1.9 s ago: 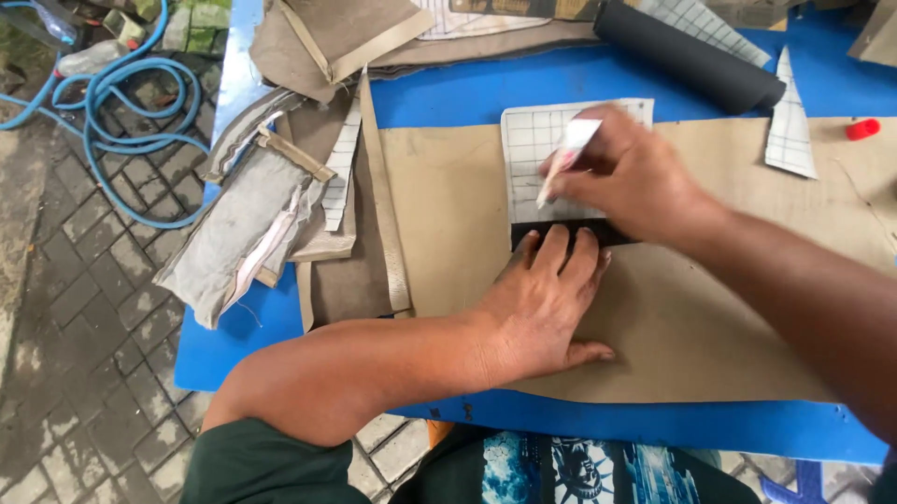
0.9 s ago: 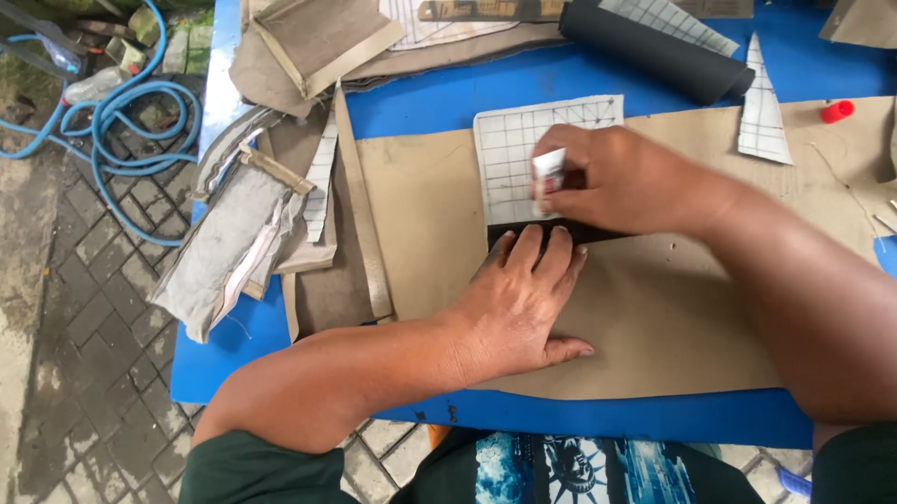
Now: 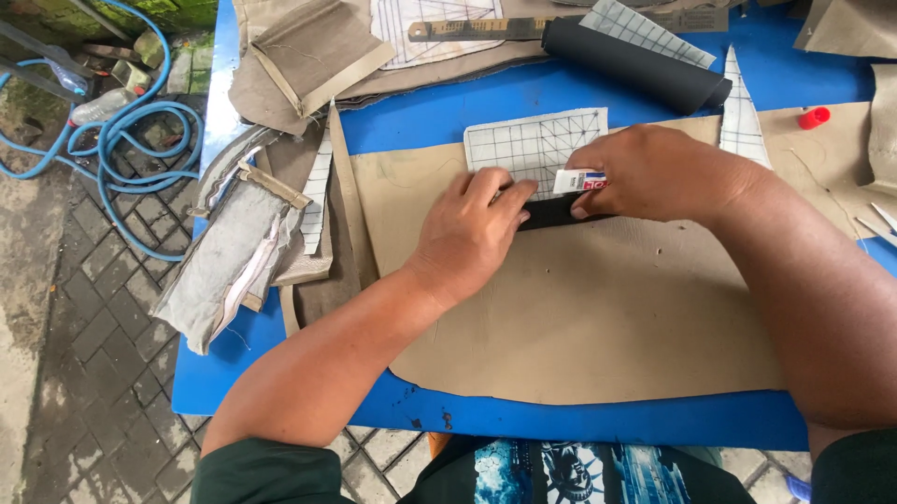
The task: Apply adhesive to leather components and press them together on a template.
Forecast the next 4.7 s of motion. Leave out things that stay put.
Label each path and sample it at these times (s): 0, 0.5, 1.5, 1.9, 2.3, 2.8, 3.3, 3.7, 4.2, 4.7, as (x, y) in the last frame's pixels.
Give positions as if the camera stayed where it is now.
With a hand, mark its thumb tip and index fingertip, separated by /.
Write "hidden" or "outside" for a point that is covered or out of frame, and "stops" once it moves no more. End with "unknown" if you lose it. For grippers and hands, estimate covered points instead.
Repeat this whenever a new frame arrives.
white and red glue tube: (582, 181) (590, 198) (501, 195) (600, 181) (570, 209) (584, 182) (567, 185) (564, 170) (501, 195) (610, 165)
black leather sheet with white grid backing: (540, 174) (552, 193) (551, 192) (556, 197) (548, 193) (549, 191) (549, 190) (557, 211) (558, 206) (562, 205)
left hand: (520, 207)/(529, 182) (523, 231)/(527, 228) (588, 343)/(559, 250) (585, 345)/(567, 241) (567, 323)/(569, 239) (559, 275)/(559, 219) (557, 280)/(552, 204) (577, 332)/(557, 236) (581, 360)/(559, 245) (543, 262)/(565, 223)
right hand: (579, 211)/(572, 191) (583, 224)/(621, 215) (493, 213)/(488, 201) (598, 199)/(591, 191) (575, 237)/(588, 225) (586, 200)/(584, 186) (571, 217)/(559, 177) (564, 200)/(564, 192) (498, 211)/(486, 193) (623, 183)/(637, 190)

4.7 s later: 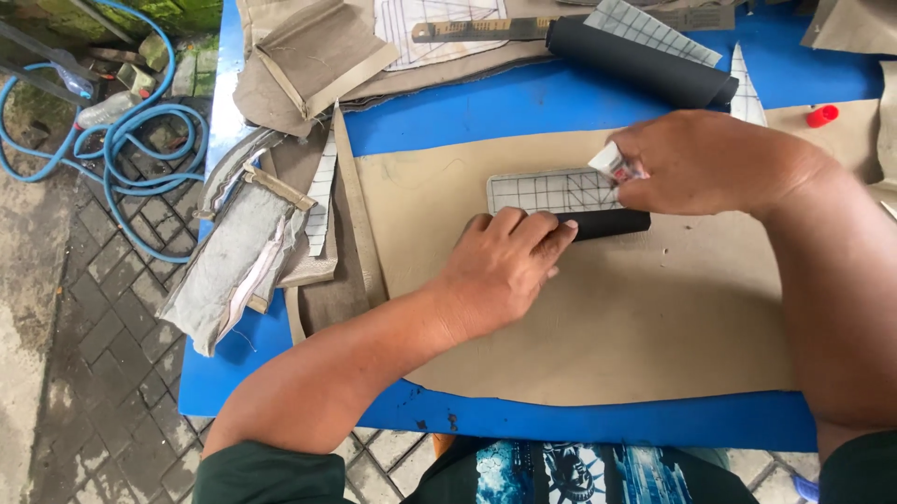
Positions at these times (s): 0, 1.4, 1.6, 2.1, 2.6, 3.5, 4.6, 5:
white and red glue tube: (617, 167) (604, 154) (607, 152) (616, 146) (609, 146) (605, 144) (633, 121) (570, 171)
black leather sheet with white grid backing: (568, 207) (561, 189) (563, 190) (561, 186) (572, 179) (558, 190) (560, 191) (539, 203)
left hand: (549, 264)/(571, 226) (541, 179)/(534, 165) (537, 173)/(528, 175) (547, 181)/(535, 185) (563, 175)/(546, 195) (531, 207)/(572, 198) (545, 206)/(564, 203) (529, 218)/(544, 212)
right hand: (630, 185)/(644, 192) (588, 187)/(619, 179) (589, 185)/(623, 182) (597, 183)/(627, 178) (593, 186)/(597, 159) (586, 183)/(589, 161) (610, 153)/(619, 137) (548, 210)/(553, 188)

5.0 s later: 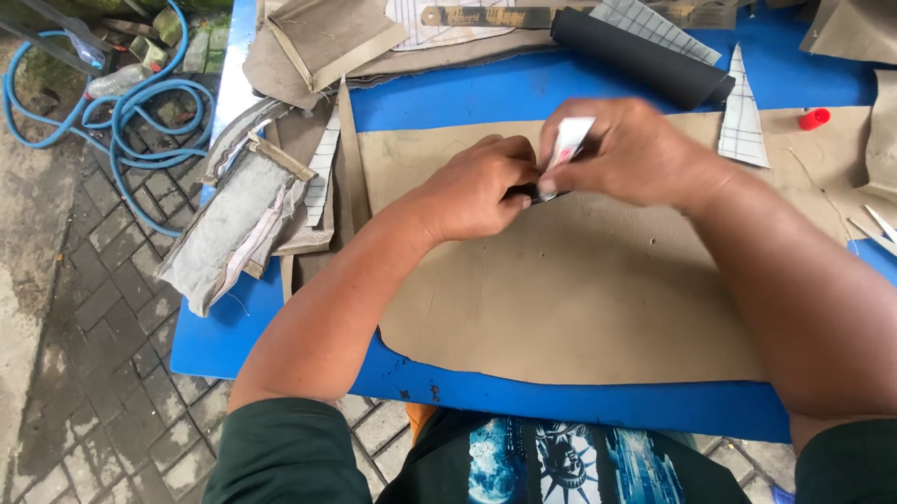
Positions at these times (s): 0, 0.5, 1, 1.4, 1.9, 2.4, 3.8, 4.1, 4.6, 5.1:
white and red glue tube: (563, 151) (573, 142) (602, 127) (585, 151) (583, 172) (586, 172) (478, 268) (477, 275) (517, 266) (559, 278)
black leather sheet with white grid backing: (534, 185) (538, 185) (531, 154) (534, 163) (535, 180) (549, 176) (528, 195) stops
left hand: (523, 199)/(538, 194) (521, 203)/(552, 142) (509, 158)/(515, 96) (532, 180)/(519, 111) (501, 160)/(519, 130) (527, 166)/(545, 146) (461, 300)/(485, 271) (466, 295)/(485, 270) (459, 292)/(502, 242) (459, 293)/(501, 241)
right hand: (541, 189)/(546, 167) (550, 175)/(555, 156) (571, 159)/(567, 151) (570, 188)/(554, 151) (561, 202)/(565, 180) (564, 206)/(568, 205) (474, 282)/(465, 270) (470, 301)/(458, 281) (512, 284)/(502, 289) (563, 297)/(588, 297)

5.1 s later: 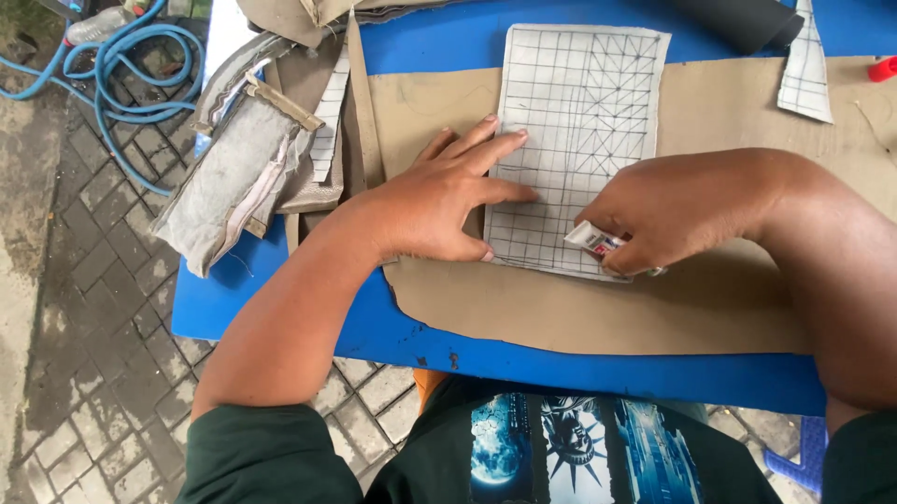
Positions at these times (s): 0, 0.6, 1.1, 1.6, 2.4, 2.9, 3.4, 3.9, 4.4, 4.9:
white and red glue tube: (603, 244) (616, 223) (613, 211) (610, 205) (542, 188) (623, 190) (627, 197) (627, 193) (631, 171) (635, 147)
black leather sheet with white grid backing: (573, 151) (582, 139) (583, 138) (587, 136) (586, 133) (587, 137) (588, 135) (583, 130) (584, 125) (581, 132)
left hand: (486, 258)/(534, 202) (544, 243)/(545, 258) (544, 236)/(546, 225) (590, 338)/(595, 239) (600, 368)/(614, 256) (601, 370)/(614, 256) (599, 340)/(619, 246) (546, 215)/(569, 202) (600, 329)/(594, 210) (604, 332)/(591, 210)
right hand: (605, 264)/(635, 265) (618, 285)/(625, 245) (638, 233)/(627, 221) (642, 225)/(629, 211) (530, 193)/(519, 191) (609, 196)/(622, 228) (624, 208)/(611, 230) (628, 201)/(612, 218) (630, 198)/(619, 166) (620, 141)/(609, 122)

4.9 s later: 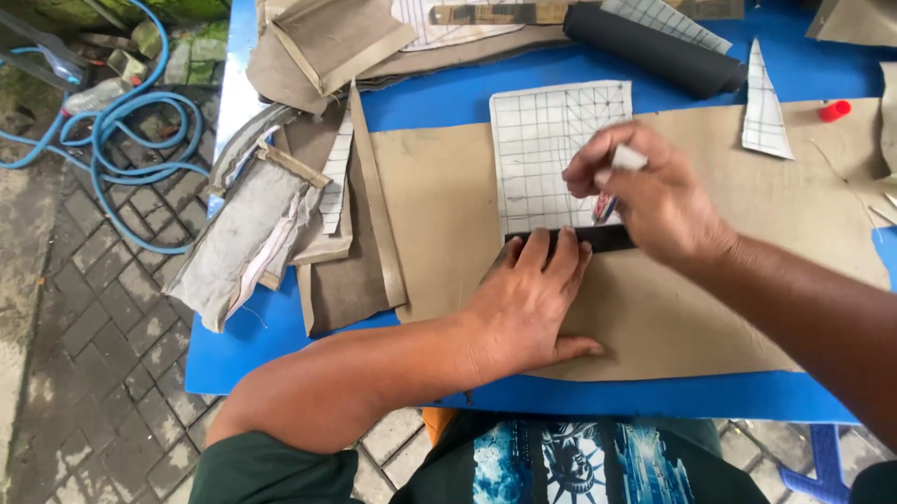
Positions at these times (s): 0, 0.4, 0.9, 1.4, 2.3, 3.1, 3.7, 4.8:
white and red glue tube: (614, 182) (607, 180) (551, 219) (605, 196) (640, 186) (619, 255) (560, 222) (622, 229)
black leather sheet with white grid backing: (565, 171) (565, 167) (569, 165) (568, 165) (567, 151) (569, 193) stops
left hand: (605, 352)/(581, 239) (595, 343)/(581, 242) (591, 346)/(577, 256) (595, 345)/(591, 244) (530, 221)/(548, 180) (540, 255)/(531, 252) (604, 360)/(587, 254) (563, 256)/(584, 239)
right hand: (600, 177)/(589, 162) (565, 204)/(575, 175) (534, 230)/(533, 207) (585, 203)/(586, 190) (627, 203)/(625, 178) (634, 262)/(611, 241) (551, 247)/(542, 201) (617, 275)/(607, 239)

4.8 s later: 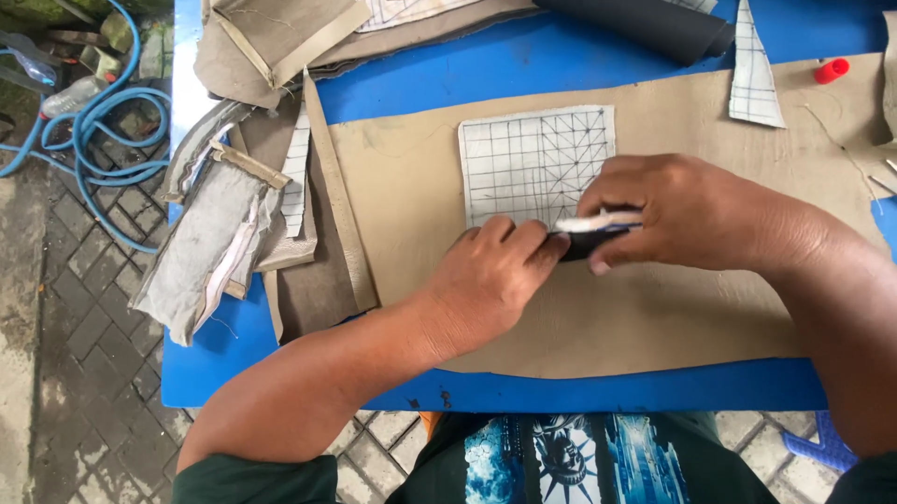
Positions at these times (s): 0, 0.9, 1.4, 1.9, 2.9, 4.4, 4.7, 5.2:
white and red glue tube: (598, 223) (611, 181) (577, 151) (486, 171) (643, 152) (625, 150) (626, 151) (532, 167)
black leather sheet with white grid backing: (540, 185) (544, 171) (535, 174) (539, 173) (544, 162) (570, 214) (570, 208) (546, 207)
left hand: (537, 255)/(558, 236) (573, 311)/(551, 216) (578, 334)/(543, 226) (565, 324)/(542, 235) (522, 213)/(551, 195) (547, 241)/(589, 231) (528, 241)/(547, 240) (587, 353)/(552, 238)
right hand: (595, 272)/(584, 233) (627, 194)/(610, 169) (567, 186)/(566, 163) (472, 198)/(483, 197) (629, 176)/(624, 153) (599, 186)/(600, 159) (598, 185)/(602, 158) (519, 197)/(516, 184)

